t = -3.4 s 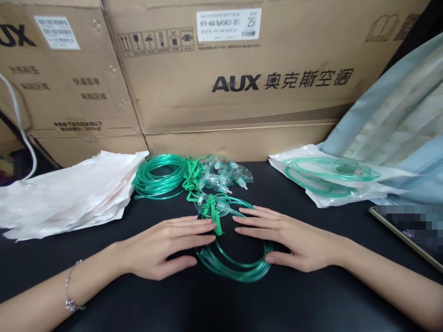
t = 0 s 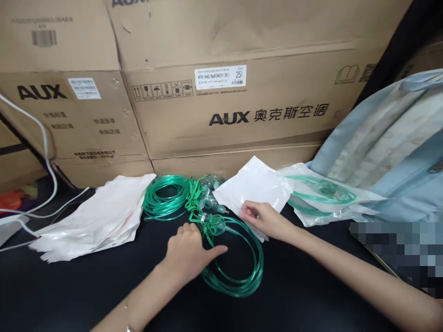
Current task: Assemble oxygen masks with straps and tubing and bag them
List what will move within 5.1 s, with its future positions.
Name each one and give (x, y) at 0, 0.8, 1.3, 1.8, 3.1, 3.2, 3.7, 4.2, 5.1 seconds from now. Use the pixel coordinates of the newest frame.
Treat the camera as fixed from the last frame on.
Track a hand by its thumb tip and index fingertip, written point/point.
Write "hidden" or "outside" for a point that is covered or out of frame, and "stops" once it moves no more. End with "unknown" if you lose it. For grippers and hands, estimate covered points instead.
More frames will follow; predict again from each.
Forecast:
oxygen mask with green strap and coiled tubing: (228, 253) (210, 266) (211, 263) (214, 258) (226, 267) (226, 267) (233, 262) (230, 264) (238, 260)
white and clear packaging bag: (253, 190) (267, 199) (259, 197) (264, 205) (250, 200) (246, 201) (243, 195) (231, 206) (231, 210)
left hand: (219, 242)/(197, 236) (212, 237)/(210, 222) (216, 234)/(223, 223) (218, 223)/(222, 207) (226, 219)/(221, 205) (226, 217)/(219, 200) (225, 240)/(227, 211) (218, 227)/(215, 218) (220, 247)/(220, 237)
right hand: (240, 213)/(246, 218) (230, 218)/(231, 222) (236, 214)/(231, 207) (242, 214)/(233, 208) (261, 255)/(295, 225) (259, 248)/(286, 222) (254, 231)/(250, 229) (256, 245)/(245, 233) (255, 230)/(246, 227)

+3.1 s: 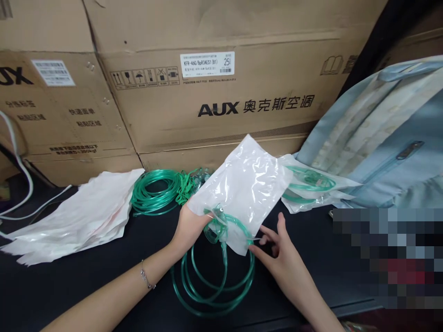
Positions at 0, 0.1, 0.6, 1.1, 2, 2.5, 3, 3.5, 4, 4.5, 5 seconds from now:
oxygen mask with green strap and coiled tubing: (216, 255) (216, 255) (222, 250) (218, 251) (226, 246) (243, 229) (225, 223) (222, 222) (214, 236) (204, 251) (197, 254)
white and clear packaging bag: (239, 190) (236, 191) (232, 185) (221, 197) (221, 200) (202, 207) (173, 257) (185, 261) (182, 267) (190, 268) (191, 264)
left hand: (217, 210)/(212, 196) (216, 208)/(210, 192) (215, 229)/(217, 202) (209, 218)/(206, 210) (210, 236)/(211, 227) (199, 297)/(218, 269) (203, 211)/(200, 203) (205, 213)/(202, 210) (202, 202)/(201, 207) (211, 199)/(211, 206) (205, 198)/(203, 205)
right hand: (250, 241)/(282, 212) (248, 235)/(274, 209) (243, 219)/(240, 219) (245, 232)/(235, 222) (244, 219)/(236, 217) (239, 194)/(240, 201) (225, 186)/(219, 190) (239, 199)/(234, 200) (235, 214)/(228, 217) (221, 217)/(221, 219) (222, 200)/(220, 216)

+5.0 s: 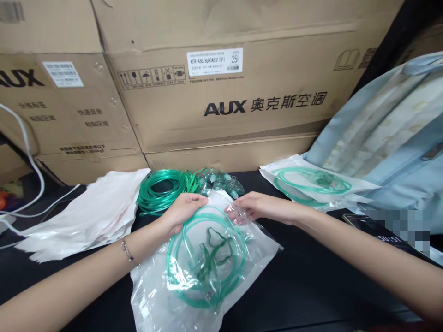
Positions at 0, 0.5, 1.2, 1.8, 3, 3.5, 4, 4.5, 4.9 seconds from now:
oxygen mask with green strap and coiled tubing: (207, 259) (200, 263) (205, 271) (213, 254) (217, 222) (214, 219) (216, 208) (217, 205) (308, 158)
white and clear packaging bag: (199, 267) (195, 271) (207, 270) (213, 256) (221, 228) (218, 224) (220, 211) (221, 206) (317, 158)
left hand: (213, 200)/(210, 206) (213, 201)/(212, 206) (213, 201)/(213, 204) (202, 191)/(199, 190) (199, 196)/(200, 199) (198, 196)/(200, 199) (198, 209)/(201, 207) (200, 209)/(202, 203) (199, 206)/(196, 198)
right hand: (231, 203)/(228, 218) (215, 225)/(223, 230) (214, 211)/(206, 219) (239, 196)/(238, 191) (238, 197)/(235, 198) (237, 203)/(233, 206) (244, 206)/(235, 196) (242, 207)/(236, 193) (337, 147)/(332, 141)

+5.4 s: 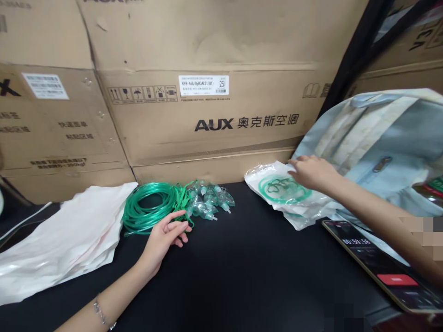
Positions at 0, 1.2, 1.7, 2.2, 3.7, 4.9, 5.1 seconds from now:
oxygen mask with green strap and coiled tubing: (282, 188) (290, 182) (292, 187) (286, 185) stops
white and clear packaging bag: (285, 188) (294, 182) (294, 187) (290, 185) stops
clear oxygen mask: (221, 198) (221, 198) (221, 198) (221, 198) (221, 198) (218, 212) (209, 225)
left hand: (191, 221)/(187, 212) (295, 210)/(274, 194) (288, 207)/(270, 194) (263, 245)/(259, 219) (198, 266)/(205, 237) (209, 245)/(210, 220) (210, 238)/(206, 214)

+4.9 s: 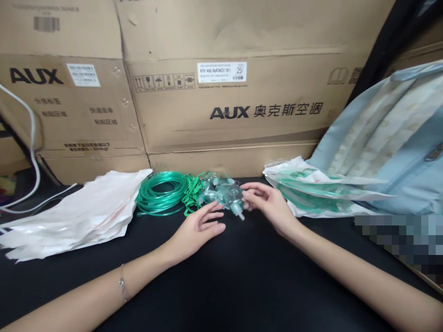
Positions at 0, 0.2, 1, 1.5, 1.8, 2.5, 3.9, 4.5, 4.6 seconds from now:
clear oxygen mask: (231, 198) (222, 211) (223, 216) (223, 215) (218, 223) (215, 230) (218, 231) stops
small metal nose clip: hidden hidden (235, 182) (242, 182) (227, 210) (220, 215) (220, 218) stops
left hand: (223, 225)/(223, 203) (223, 218)/(219, 198) (225, 222)/(221, 202) (224, 222)/(219, 203) (228, 233)/(211, 213) (223, 226)/(219, 218) (219, 214)/(214, 216) (218, 217)/(208, 218) (218, 216)/(208, 218)
right hand: (242, 194)/(239, 191) (235, 194)/(234, 191) (237, 182)/(236, 177) (242, 181)/(242, 185) (230, 209)/(227, 215) (221, 214)/(225, 221) (221, 222)/(221, 209) (223, 232)/(226, 223) (223, 232)/(225, 223)

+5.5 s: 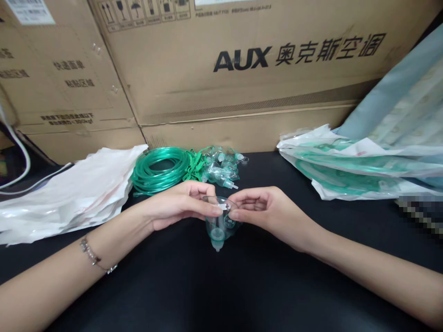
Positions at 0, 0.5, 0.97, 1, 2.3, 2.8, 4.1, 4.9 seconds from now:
clear oxygen mask: (221, 220) (225, 221) (227, 222) (228, 222) (225, 226) (230, 225) (244, 242) (240, 207)
small metal nose clip: (224, 207) (227, 210) (229, 213) (230, 212) (231, 213) (232, 209) (236, 223) (235, 186)
left hand: (223, 213)/(214, 209) (224, 215)/(218, 207) (225, 214)/(219, 211) (226, 213)/(219, 211) (230, 215)/(233, 215) (228, 211)/(229, 213) (232, 230)/(230, 228) (224, 203)/(220, 186)
right hand: (226, 218)/(223, 207) (228, 216)/(225, 211) (230, 215)/(227, 209) (230, 214)/(227, 208) (235, 219)/(232, 217) (240, 213)/(232, 212) (252, 221)/(241, 228) (239, 192)/(232, 189)

